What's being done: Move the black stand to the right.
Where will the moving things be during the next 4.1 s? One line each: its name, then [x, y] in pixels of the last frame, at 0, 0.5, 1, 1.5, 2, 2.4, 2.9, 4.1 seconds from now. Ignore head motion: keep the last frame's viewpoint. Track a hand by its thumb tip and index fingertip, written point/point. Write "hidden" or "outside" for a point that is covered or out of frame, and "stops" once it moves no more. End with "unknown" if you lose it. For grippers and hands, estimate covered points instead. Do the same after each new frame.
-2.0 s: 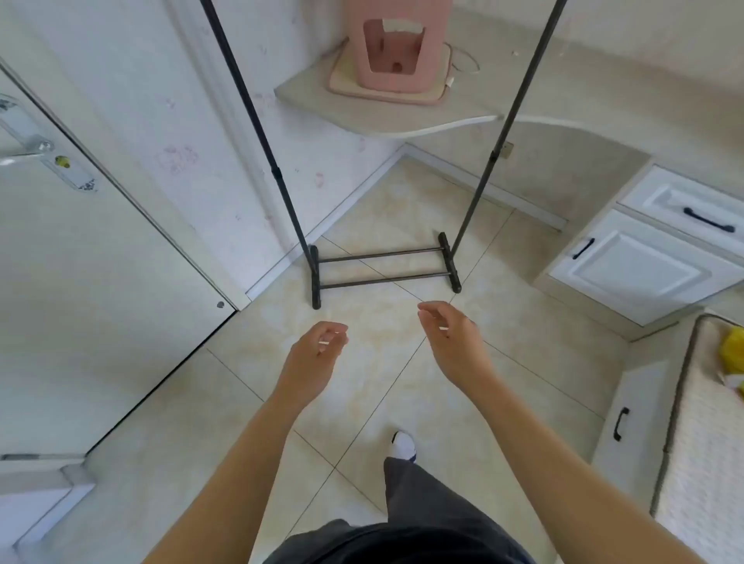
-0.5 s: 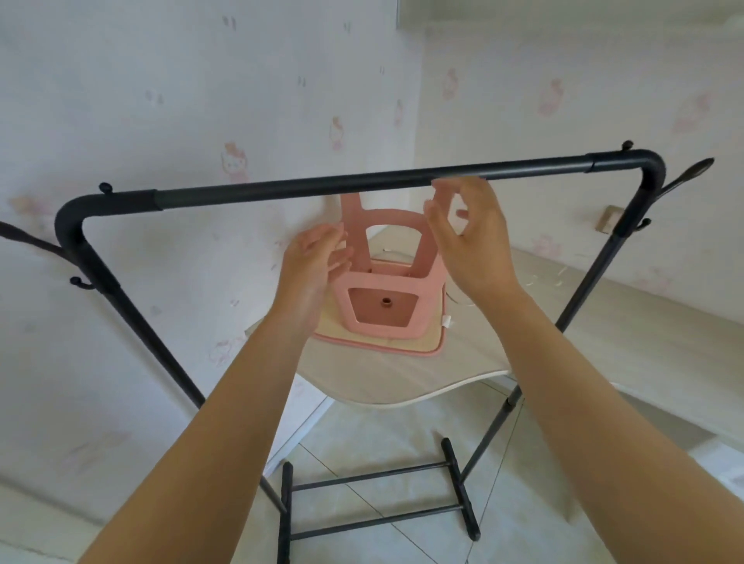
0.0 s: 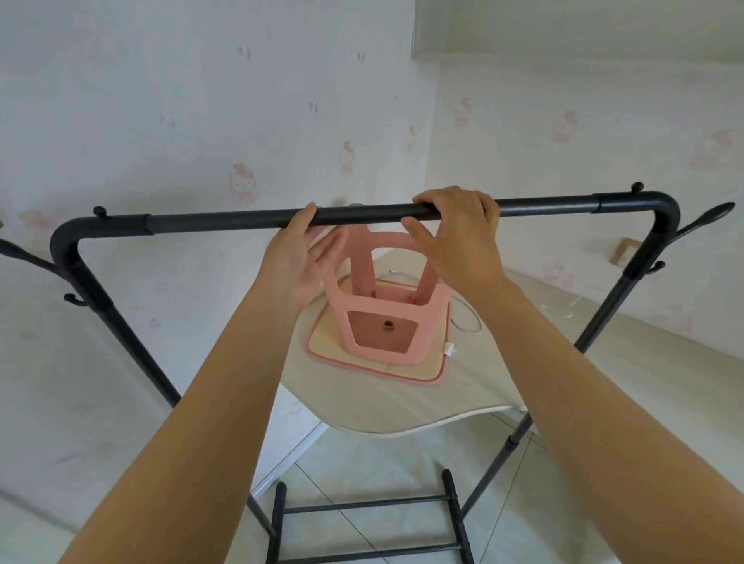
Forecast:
black metal clothes stand: [372, 214] [380, 217] [406, 222] [451, 238] [516, 262] [589, 285] [726, 350] outside
left hand: [321, 207]/[325, 215] [323, 211]/[332, 218] [345, 211]/[357, 220] [373, 221]/[382, 230] [429, 242]/[434, 253] [519, 265]/[515, 266] [671, 335]/[672, 359] outside
right hand: [408, 212]/[416, 201] [420, 217]/[430, 210] [453, 231]/[469, 228] [521, 244]/[522, 243] [597, 292]/[614, 301] [742, 345]/outside outside unknown

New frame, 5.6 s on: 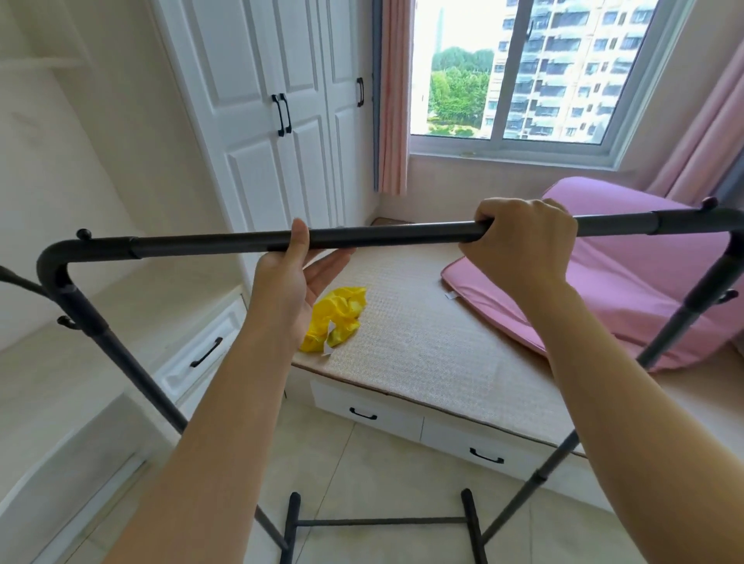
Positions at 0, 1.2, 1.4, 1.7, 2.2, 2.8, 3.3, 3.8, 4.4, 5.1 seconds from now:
black metal clothes stand: [393, 235] outside outside outside outside outside outside outside hidden hidden
left hand: [300, 222]/[318, 235] [656, 228]/[668, 251] [742, 237]/outside outside outside outside outside outside outside outside
right hand: [483, 227]/[487, 239] outside outside outside outside outside unknown

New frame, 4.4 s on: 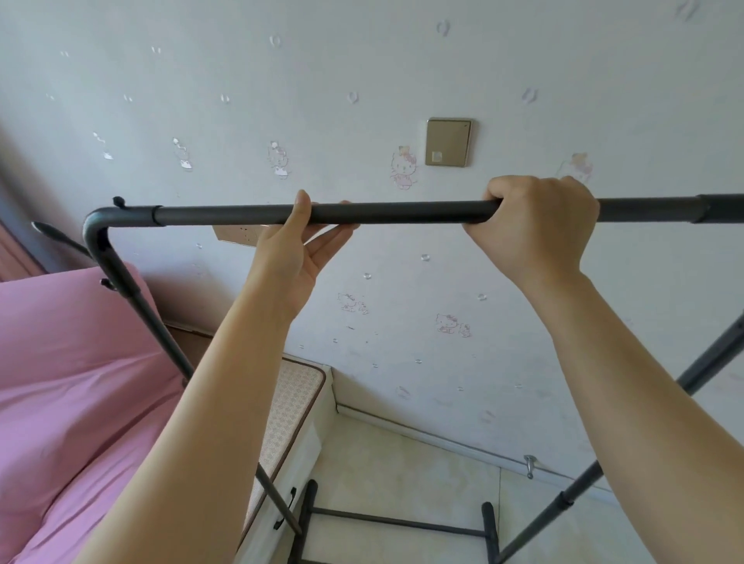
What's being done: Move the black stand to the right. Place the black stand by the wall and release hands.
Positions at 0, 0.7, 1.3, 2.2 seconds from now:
black metal clothes stand: [409, 212] [403, 177] [425, 163] [428, 155]
left hand: [306, 194]/[319, 212] [326, 160]/[337, 172] [359, 147]/[369, 159] [366, 143]/[379, 152]
right hand: [497, 213]/[504, 223] [480, 182]/[486, 190] [497, 169]/[497, 175] [492, 147]/[495, 164]

